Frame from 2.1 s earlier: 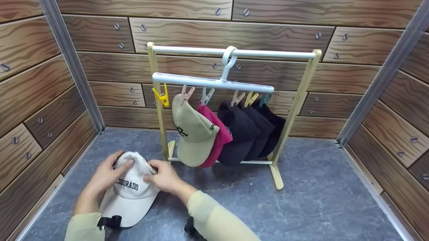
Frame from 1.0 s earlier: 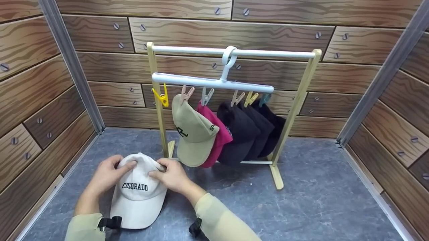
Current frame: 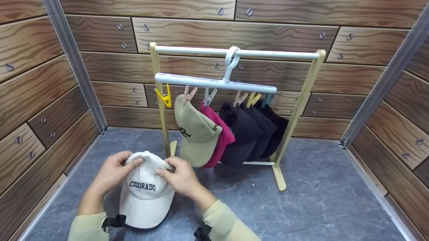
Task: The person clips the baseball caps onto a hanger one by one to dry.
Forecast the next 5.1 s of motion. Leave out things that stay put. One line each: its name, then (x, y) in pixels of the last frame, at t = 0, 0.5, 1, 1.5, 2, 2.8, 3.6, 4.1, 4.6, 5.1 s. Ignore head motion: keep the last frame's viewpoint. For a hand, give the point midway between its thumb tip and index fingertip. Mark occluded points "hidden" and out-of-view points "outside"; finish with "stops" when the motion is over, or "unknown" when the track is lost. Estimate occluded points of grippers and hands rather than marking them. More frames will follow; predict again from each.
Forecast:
white COLORADO baseball cap: (146, 189) (148, 186) (149, 183) (151, 181) (151, 180) (155, 178) (156, 171) (157, 164) (159, 157) (159, 152)
left hand: (148, 164) (150, 161) (153, 157) (156, 153) (156, 150) (157, 147) (158, 139) (158, 132) (159, 125) (160, 119)
right hand: (166, 172) (169, 168) (170, 165) (172, 164) (172, 162) (174, 158) (176, 150) (176, 142) (178, 134) (179, 129)

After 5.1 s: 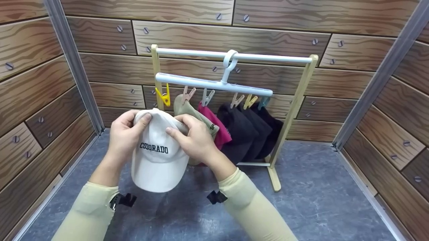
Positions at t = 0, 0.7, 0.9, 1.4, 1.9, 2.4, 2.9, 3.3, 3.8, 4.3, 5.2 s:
white COLORADO baseball cap: (158, 151) (160, 149) (160, 149) (159, 150) (159, 150) (159, 152) (161, 152) (162, 155) (164, 157) (165, 157) (168, 161)
bright yellow clothespin: (165, 98) (165, 98) (165, 98) (164, 95) (163, 93) (163, 93) (164, 94) (165, 97) (169, 100) (170, 106) (172, 114)
left hand: (159, 119) (160, 117) (160, 118) (159, 119) (159, 119) (160, 121) (161, 121) (161, 124) (163, 125) (164, 126) (167, 129)
right hand: (178, 129) (175, 118) (175, 113) (173, 102) (170, 98) (169, 99) (171, 100) (173, 103) (178, 107) (180, 109) (179, 114)

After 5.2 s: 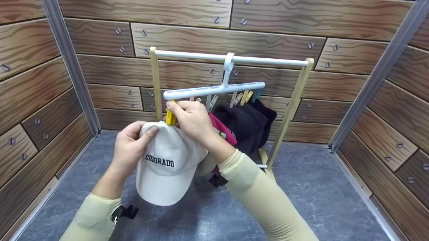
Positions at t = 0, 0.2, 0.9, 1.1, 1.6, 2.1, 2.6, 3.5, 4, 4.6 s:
white COLORADO baseball cap: (166, 163) (167, 163) (172, 165) (174, 164) (175, 164) (176, 164) (178, 165) (192, 173) (198, 174) (199, 170)
bright yellow clothespin: (170, 116) (170, 116) (173, 119) (173, 119) (175, 120) (176, 121) (179, 122) (194, 130) stops
left hand: (165, 131) (166, 131) (172, 131) (172, 130) (174, 130) (175, 131) (177, 134) (190, 149) (188, 155) (186, 163)
right hand: (177, 116) (177, 115) (179, 116) (179, 117) (180, 121) (180, 121) (184, 127) (201, 139) (217, 150) (231, 158)

